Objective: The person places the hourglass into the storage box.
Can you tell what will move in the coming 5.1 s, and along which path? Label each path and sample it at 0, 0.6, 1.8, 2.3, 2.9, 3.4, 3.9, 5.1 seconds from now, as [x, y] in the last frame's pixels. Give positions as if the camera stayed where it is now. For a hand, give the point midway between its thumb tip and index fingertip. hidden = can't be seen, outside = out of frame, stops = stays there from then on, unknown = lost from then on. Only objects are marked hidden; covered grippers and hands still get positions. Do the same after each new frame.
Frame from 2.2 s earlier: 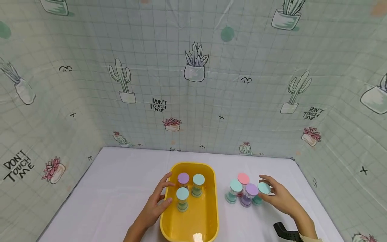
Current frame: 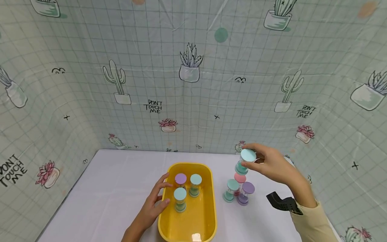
mint green hourglass: [245, 162] [205, 174] [194, 198] stops
right hand: [242, 156] [201, 170] [193, 197] [194, 198] [195, 197] [196, 197] [196, 197] [204, 176]

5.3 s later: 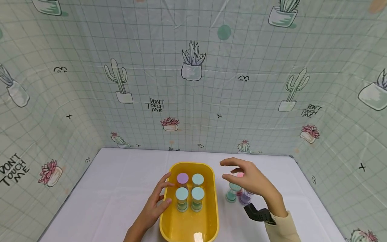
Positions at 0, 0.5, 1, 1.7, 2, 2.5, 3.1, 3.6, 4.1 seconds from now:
purple hourglass: [246, 197] [246, 197] [246, 197] [248, 193] [248, 195] [250, 194] [245, 191] [220, 193] [197, 197]
right hand: [222, 170] [249, 179] [249, 184] [247, 186] [248, 187] [253, 187] [249, 184] [225, 185] [199, 191]

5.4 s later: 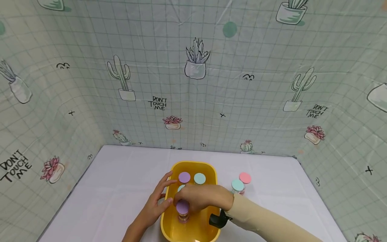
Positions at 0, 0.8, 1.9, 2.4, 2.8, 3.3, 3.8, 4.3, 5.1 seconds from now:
pink hourglass: [244, 180] [244, 180] [244, 180] [244, 183] [244, 183] [246, 182] [247, 182] [251, 176] [246, 161]
right hand: [183, 209] [183, 203] [242, 172] [241, 178] [241, 178] [244, 178] [245, 178] [250, 169] [245, 156]

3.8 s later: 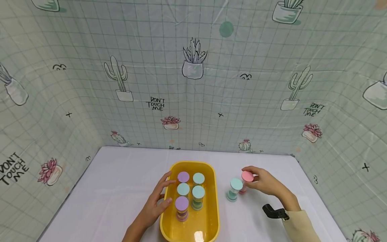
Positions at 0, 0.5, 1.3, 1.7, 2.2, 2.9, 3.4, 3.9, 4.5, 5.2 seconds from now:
pink hourglass: [246, 182] [249, 175] [244, 161] [232, 161] [214, 168] [198, 197] [196, 206] [197, 210] stops
right hand: [244, 177] [248, 168] [244, 155] [232, 155] [213, 164] [196, 195] [198, 203] [197, 209] stops

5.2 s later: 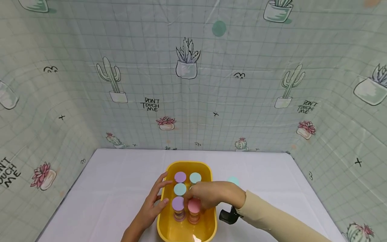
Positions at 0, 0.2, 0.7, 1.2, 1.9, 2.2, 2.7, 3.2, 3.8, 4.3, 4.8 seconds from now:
mint green hourglass: [233, 181] [233, 181] [233, 181] [233, 181] [233, 181] [231, 188] [231, 188] [230, 188] [230, 188] [231, 186] [226, 169]
right hand: [194, 207] [195, 208] [195, 207] [198, 186] [230, 178] [229, 180] [229, 180] [229, 181] [229, 181] [228, 179] [224, 163]

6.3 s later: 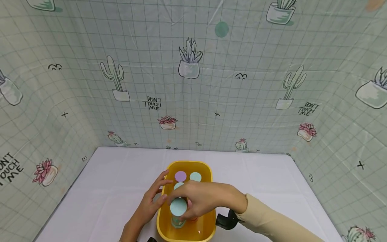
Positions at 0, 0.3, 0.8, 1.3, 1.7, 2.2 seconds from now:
mint green hourglass: [178, 212] [178, 215] [179, 219] [177, 222] stops
right hand: [177, 210] [178, 213] [179, 217] [178, 220] stops

